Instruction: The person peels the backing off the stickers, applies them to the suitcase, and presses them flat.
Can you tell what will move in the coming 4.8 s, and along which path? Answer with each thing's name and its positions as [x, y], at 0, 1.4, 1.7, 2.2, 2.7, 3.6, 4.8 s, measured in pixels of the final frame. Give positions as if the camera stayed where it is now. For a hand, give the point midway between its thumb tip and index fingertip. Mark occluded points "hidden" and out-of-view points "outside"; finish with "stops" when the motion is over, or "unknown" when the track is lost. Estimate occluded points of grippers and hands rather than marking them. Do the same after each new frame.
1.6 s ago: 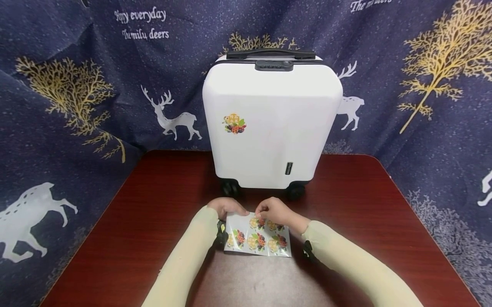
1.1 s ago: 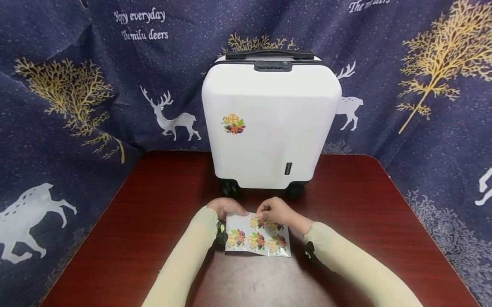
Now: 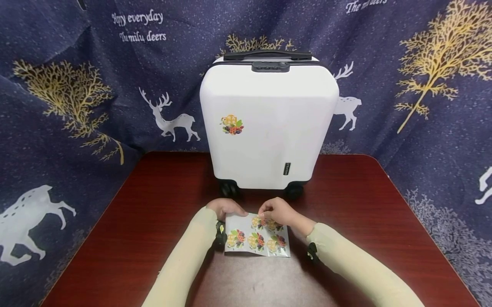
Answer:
fruit-pattern sticker: [258, 223] [265, 211] [264, 202] [264, 188] [266, 174] [269, 144] [265, 128]
right hand: [259, 216] [266, 206] [267, 197] [268, 184] [270, 169] [276, 140] [272, 122]

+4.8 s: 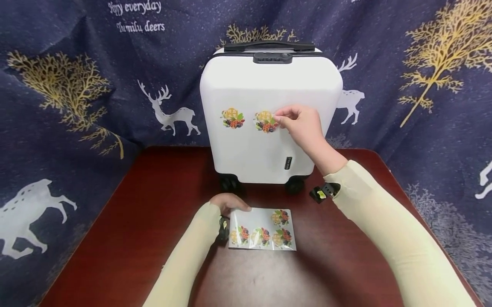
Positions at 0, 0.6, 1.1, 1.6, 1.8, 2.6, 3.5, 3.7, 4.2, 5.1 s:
right hand: [274, 116] [274, 113] [272, 112] [273, 112] [272, 113] [274, 112] [279, 122] [278, 124] [277, 131] [278, 158]

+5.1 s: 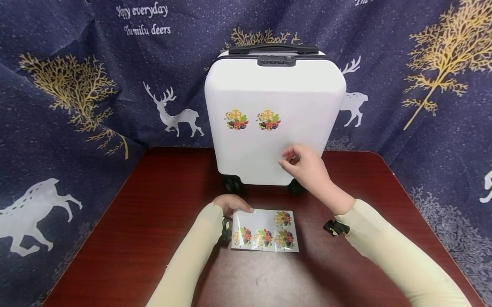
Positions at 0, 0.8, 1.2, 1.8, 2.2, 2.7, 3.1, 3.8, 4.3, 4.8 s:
right hand: [281, 160] [287, 181] [289, 192] [288, 205] [286, 211] [280, 214] [276, 213] stops

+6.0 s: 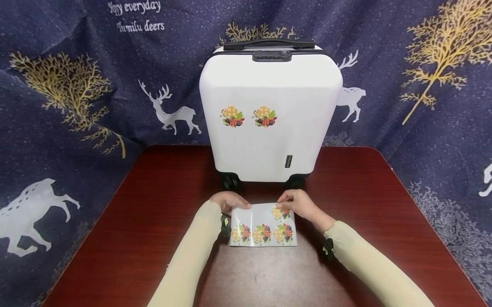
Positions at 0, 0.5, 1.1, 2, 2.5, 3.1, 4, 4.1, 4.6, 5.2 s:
fruit-pattern sticker: [281, 211] [281, 210] [281, 213] [282, 213] [282, 214] [283, 214] [285, 213] [286, 213] [289, 212] [292, 209]
right hand: [277, 205] [277, 202] [280, 207] [282, 207] [285, 208] [286, 208] [289, 207] [290, 207] [294, 207] [297, 203]

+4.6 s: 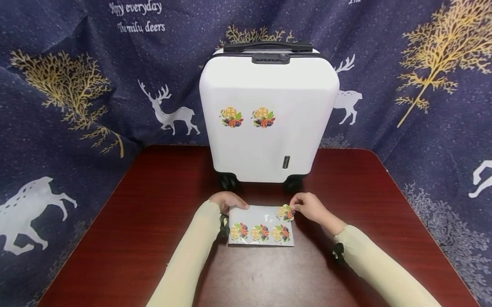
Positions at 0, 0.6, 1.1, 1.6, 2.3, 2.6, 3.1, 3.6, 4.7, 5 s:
fruit-pattern sticker: [286, 212] [289, 209] [291, 206] [291, 198] [291, 171] [292, 157] [295, 141] [296, 131] [298, 120] [298, 120]
right hand: [291, 207] [294, 203] [297, 201] [298, 193] [301, 171] [302, 157] [304, 142] [307, 132] [308, 121] [307, 120]

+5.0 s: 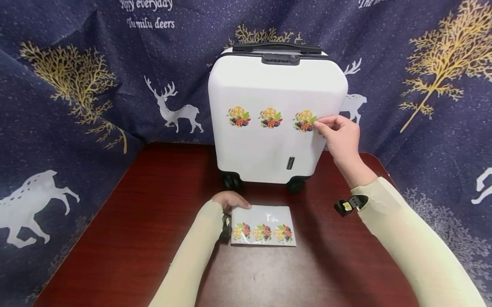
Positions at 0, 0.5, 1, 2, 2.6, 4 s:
right hand: [315, 121] [314, 120] [315, 120] [311, 141] [285, 177] [255, 207]

